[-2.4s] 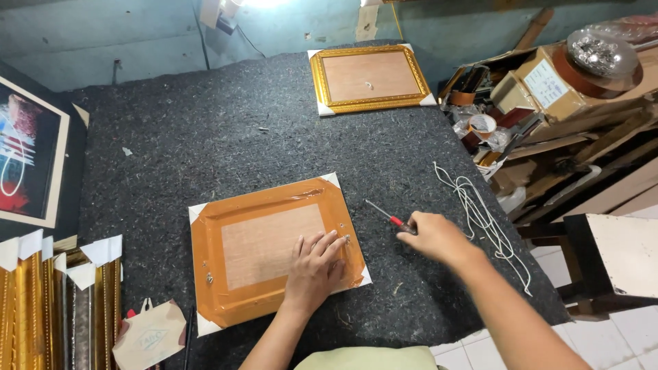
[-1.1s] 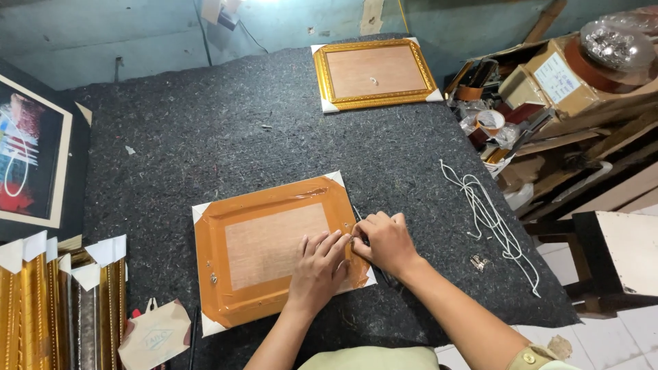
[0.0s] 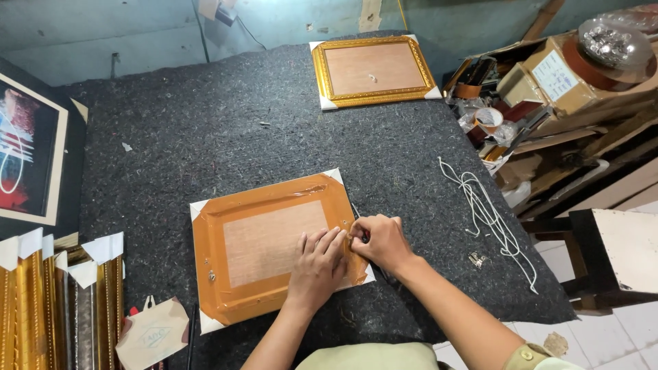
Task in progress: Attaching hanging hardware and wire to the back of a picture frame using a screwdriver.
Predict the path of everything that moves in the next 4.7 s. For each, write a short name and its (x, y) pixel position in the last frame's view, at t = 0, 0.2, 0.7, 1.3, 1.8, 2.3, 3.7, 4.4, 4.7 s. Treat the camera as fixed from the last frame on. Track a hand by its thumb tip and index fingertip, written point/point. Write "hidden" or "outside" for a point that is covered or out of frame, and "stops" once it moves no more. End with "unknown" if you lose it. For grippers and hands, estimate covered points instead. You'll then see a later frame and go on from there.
small metal ring hanger: (347, 236) (347, 236) (347, 236) (347, 236) (347, 236) (349, 236) (354, 248) (309, 246) (308, 244)
left hand: (343, 259)/(345, 234) (343, 259)/(345, 233) (345, 257)/(351, 237) (349, 255)/(355, 236) (349, 255)/(354, 234) (360, 242)/(356, 234) (362, 252)/(365, 245) (307, 255)/(306, 253) (305, 251)/(302, 245)
right hand: (356, 240)/(354, 238) (357, 239)/(358, 235) (382, 224)/(380, 215) (501, 253)/(497, 249) (503, 237)/(496, 233) (505, 234)/(500, 230) (409, 239)/(399, 241) (307, 243)/(302, 257) (304, 240)/(302, 256)

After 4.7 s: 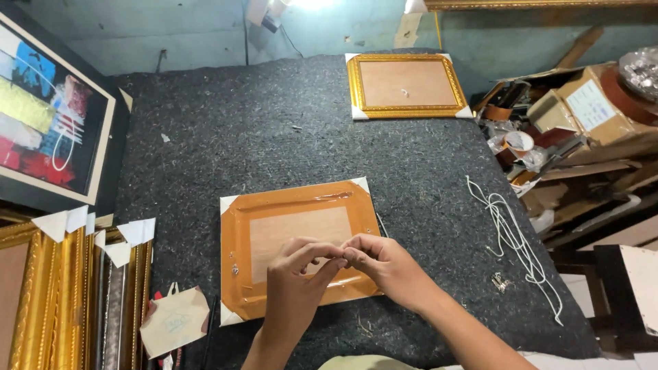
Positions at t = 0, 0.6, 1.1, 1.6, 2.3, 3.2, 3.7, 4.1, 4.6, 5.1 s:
small metal ring hanger: (344, 254) (341, 256) (344, 255) (346, 260) (348, 254) (341, 258) (336, 274) (336, 270) (328, 257) (335, 268)
left hand: (347, 261)/(344, 255) (341, 262)/(336, 261) (347, 260)/(337, 265) (348, 270)/(349, 269) (349, 262)/(340, 256) (333, 260)/(337, 267) (329, 274)/(328, 283) (329, 268)/(321, 282) (319, 255)/(307, 270) (330, 266)/(320, 280)
right hand: (344, 250)/(339, 265) (345, 253)/(344, 265) (351, 253)/(346, 264) (350, 258)/(356, 275) (351, 250)/(359, 262) (349, 253)/(347, 267) (330, 280)/(334, 260) (334, 271)/(336, 254) (342, 262)/(347, 240) (377, 268)/(379, 257)

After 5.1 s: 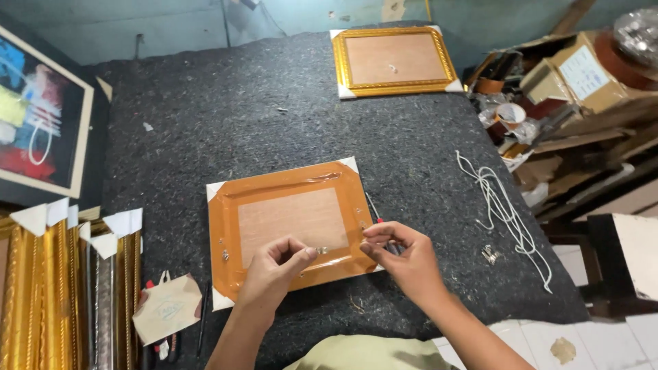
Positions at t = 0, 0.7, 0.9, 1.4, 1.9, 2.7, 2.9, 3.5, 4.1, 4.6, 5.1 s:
screwdriver with red collar and clear handle: (385, 228) (385, 228) (385, 228) (385, 228) (385, 228) (385, 228) (385, 228) (388, 232) (397, 213) (341, 230) (301, 247)
small metal ring hanger: (322, 250) (425, 256) (467, 257) (523, 260) (525, 252) hidden hidden hidden hidden hidden hidden
beige paper piece with blue stamp: (168, 309) hidden hidden hidden hidden hidden hidden (156, 314) (164, 310) (194, 311) (192, 310)
left hand: (315, 248)/(306, 263) (417, 252)/(405, 261) (461, 254)/(453, 265) (517, 258)/(509, 265) (520, 250)/(516, 248) (452, 250)/(434, 264) (390, 247)/(375, 275) (216, 271)/(202, 257) (222, 271)/(216, 261) (265, 269)/(246, 248) (261, 273)/(253, 251)
right hand: (363, 247)/(365, 236) (514, 253)/(510, 248) (522, 250)/(513, 245) (533, 254)/(525, 243) (541, 252)/(532, 239) (541, 251)/(528, 245) (528, 251)/(518, 247) (396, 258)/(396, 233) (392, 240)/(397, 225) (340, 255)/(336, 240) (311, 264)/(297, 253)

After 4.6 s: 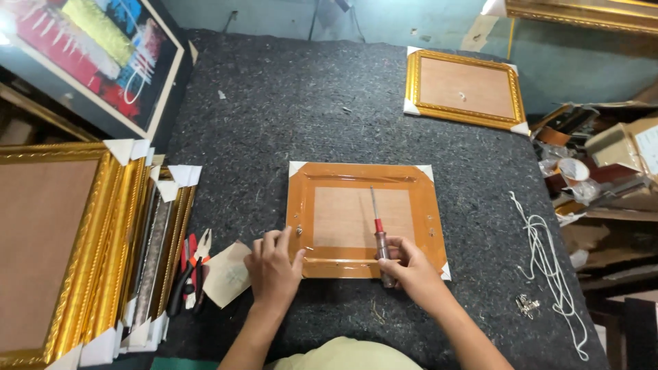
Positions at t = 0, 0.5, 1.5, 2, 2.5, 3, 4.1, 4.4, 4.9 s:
screwdriver with red collar and clear handle: (380, 237) (340, 243) (309, 210) (304, 208) (301, 211) (301, 209) (298, 213) (302, 211) (304, 207)
left hand: (302, 254)/(290, 229) (299, 257)/(297, 234) (300, 261)/(296, 236) (312, 266)/(295, 236) stops
right hand: (381, 261)/(379, 245) (352, 261)/(339, 247) (305, 212)/(306, 199) (284, 187)/(316, 200) (299, 212)/(305, 210) (287, 220)/(296, 186) (275, 213)/(272, 178) (289, 196)/(299, 191) (320, 189)/(310, 203)

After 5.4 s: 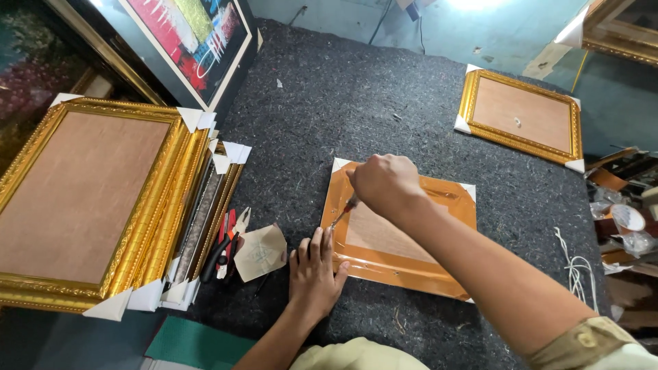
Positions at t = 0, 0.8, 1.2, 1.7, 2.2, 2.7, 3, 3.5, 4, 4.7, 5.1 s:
right hand: (351, 172)/(369, 192) (359, 208)/(322, 157) (348, 167)/(366, 176) (378, 188)/(365, 197) (342, 171)/(371, 143) (363, 197)/(349, 185) (360, 182)/(342, 199) (357, 189)/(362, 191) (373, 189)/(355, 201) (365, 167)/(388, 192) (373, 206)/(371, 195)

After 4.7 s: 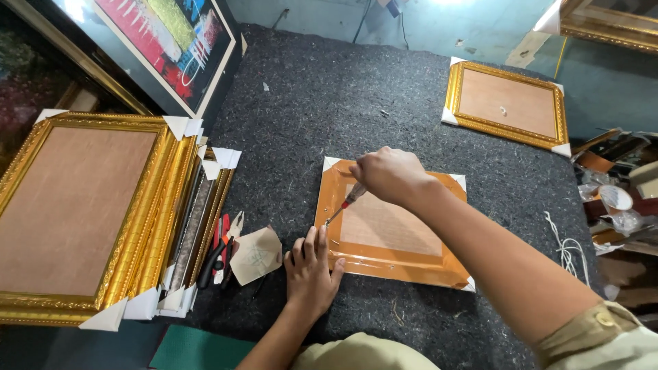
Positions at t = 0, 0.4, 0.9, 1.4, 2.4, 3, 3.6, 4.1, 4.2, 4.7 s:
screwdriver with red collar and clear handle: (351, 198) (349, 202) (361, 204) (388, 230) (378, 225) (368, 230) (385, 208) stops
small metal ring hanger: (326, 223) (326, 223) (326, 223) (326, 223) (343, 227) (351, 230) (351, 234) (453, 263) (475, 276) (584, 336)
left hand: (343, 260)/(322, 228) (343, 259)/(322, 227) (342, 261)/(322, 228) (341, 260)/(323, 228) (347, 234)/(347, 230) (348, 235)/(346, 228) (319, 248)/(321, 244) (363, 255)/(365, 257) (378, 258)/(381, 260) (481, 306)/(485, 303)
right hand: (352, 164)/(376, 187) (362, 201)/(359, 191) (382, 212)/(371, 198) (403, 237)/(404, 228) (376, 235)/(375, 225) (357, 232)/(354, 237) (350, 236)/(355, 231) (451, 269)/(451, 269) (470, 284)/(469, 283) (576, 342)/(574, 334)

